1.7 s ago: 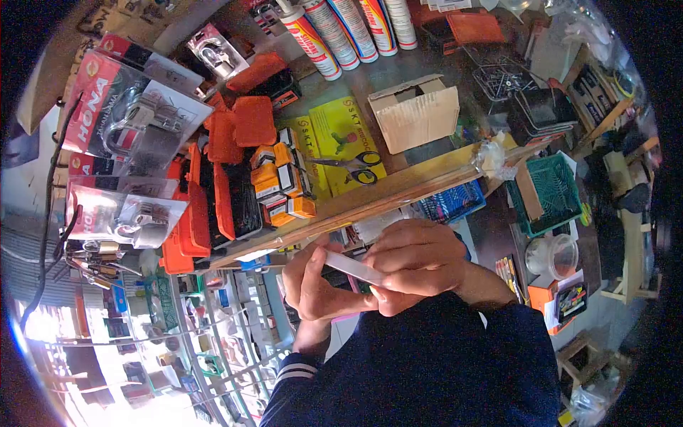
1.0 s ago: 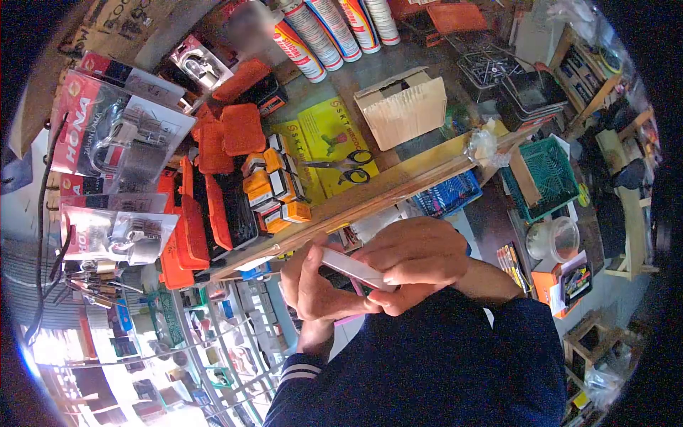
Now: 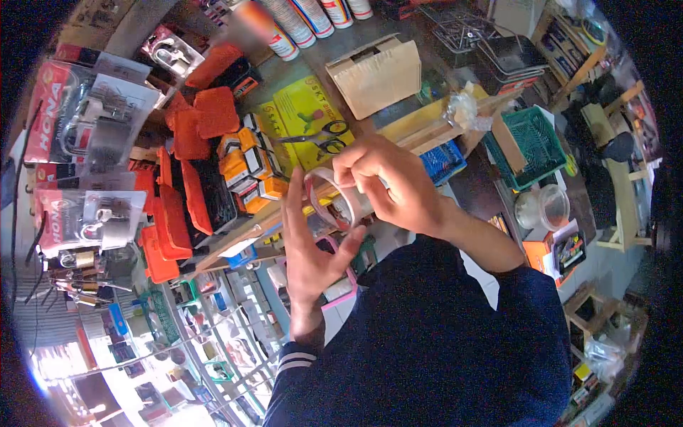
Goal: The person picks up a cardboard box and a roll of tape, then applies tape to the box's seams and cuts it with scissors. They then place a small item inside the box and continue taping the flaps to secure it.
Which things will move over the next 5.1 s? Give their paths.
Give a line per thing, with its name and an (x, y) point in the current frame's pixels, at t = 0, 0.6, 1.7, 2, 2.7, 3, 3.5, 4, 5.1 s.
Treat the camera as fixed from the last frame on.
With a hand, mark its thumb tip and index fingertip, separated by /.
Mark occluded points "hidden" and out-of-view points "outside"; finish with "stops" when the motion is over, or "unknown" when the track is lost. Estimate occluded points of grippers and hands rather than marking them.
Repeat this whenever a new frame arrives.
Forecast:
roll of clear tape: (332, 200) (394, 276) (443, 313) (441, 309) (452, 308) (463, 319) (470, 322) (498, 335) (503, 338)
black-handled scissors: (319, 137) (319, 137) (319, 137) (314, 142) (311, 139) (331, 157) (484, 264) (527, 253) (523, 322)
left hand: (361, 227)/(298, 173) (403, 268)/(389, 246) (438, 293)/(433, 286) (435, 293)/(428, 288) (453, 291)/(451, 280) (463, 300)/(455, 295) (463, 300)/(459, 301) (475, 318)/(492, 312) (437, 307)/(498, 323)
right hand: (359, 181)/(363, 186) (403, 237)/(406, 231) (373, 205)/(353, 179) (349, 151)/(335, 142) (339, 136)/(327, 123) (349, 159)/(337, 135) (499, 268)/(478, 259) (528, 262)/(516, 245) (541, 328)/(517, 311)

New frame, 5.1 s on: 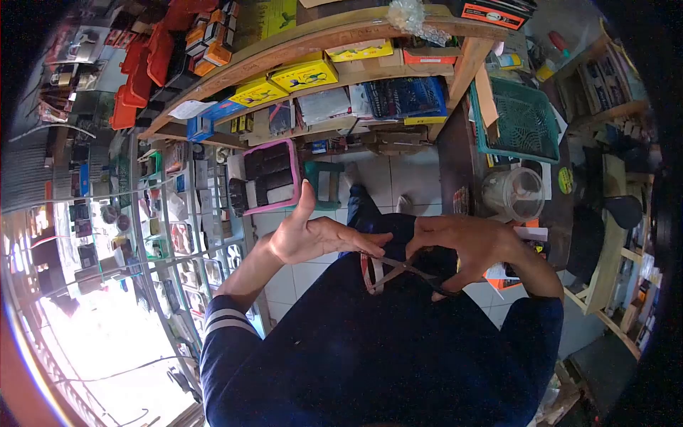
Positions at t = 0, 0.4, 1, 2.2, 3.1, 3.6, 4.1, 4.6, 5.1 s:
roll of clear tape: (372, 272) (379, 270) (388, 266) (371, 248) (266, 127) (249, 96) (265, 89) (248, 20) (268, 4)
black-handled scissors: (409, 268) (408, 261) (415, 256) (422, 188) (248, 21) (251, 4) stops
right hand: (439, 298)/(413, 256) (438, 297)/(414, 253) (444, 292)/(422, 250) (440, 224)/(429, 181) (267, 15)/(269, 15) (239, 35)/(241, 23) (267, 54)/(274, 34) (336, 33)/(353, 17) (404, 56)/(421, 42)

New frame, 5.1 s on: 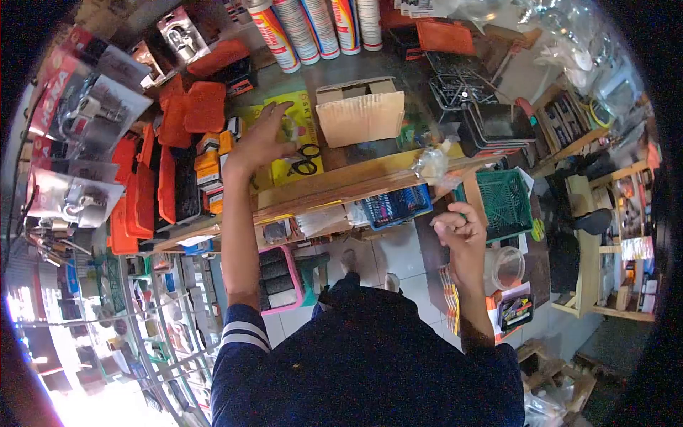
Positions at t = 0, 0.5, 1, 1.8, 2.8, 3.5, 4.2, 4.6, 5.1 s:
small cardboard box: (360, 113) (360, 113) (360, 113) (351, 122) (335, 122) stops
left hand: (293, 146)/(287, 104) (307, 119)/(289, 75) (392, 121)/(379, 74) (372, 160)/(374, 105) (353, 163)/(355, 138) (354, 162)/(356, 132) (355, 162)/(357, 129) (356, 162)/(359, 132) (355, 161)/(360, 136)
right hand: (438, 225)/(449, 206) (408, 238)/(414, 221) (405, 214)/(412, 196) (379, 114)/(392, 92) (376, 127)/(386, 111) (433, 187)/(404, 137) (433, 173)/(397, 133) (431, 171)/(395, 134) (413, 166)/(395, 140)

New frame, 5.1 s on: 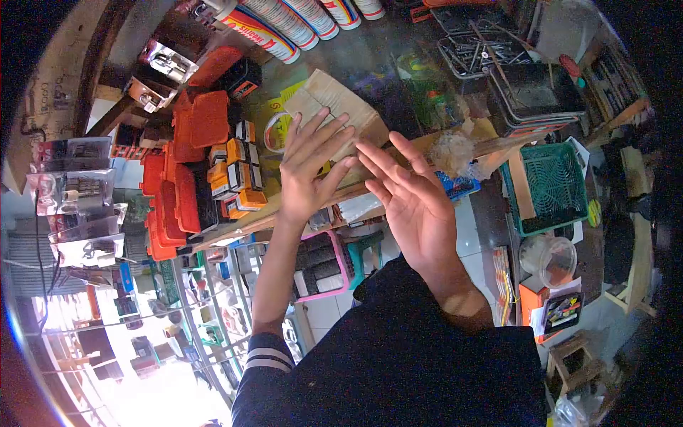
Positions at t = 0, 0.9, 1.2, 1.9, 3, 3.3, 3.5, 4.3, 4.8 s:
left hand: (354, 159)/(353, 130) (351, 157)/(352, 131) (355, 149)/(353, 133) (358, 139)/(347, 142) (360, 147)/(325, 100) (361, 148)/(322, 102) (361, 150)/(320, 104) (362, 148)/(320, 103) (366, 146)/(325, 100)
right hand: (408, 167)/(391, 131) (361, 144)/(357, 148) (360, 147)/(356, 147) (373, 178)/(374, 172) (366, 141)/(329, 119) (357, 135)/(331, 109) (360, 138)/(323, 112) (360, 134)/(324, 109) (365, 138)/(342, 127)

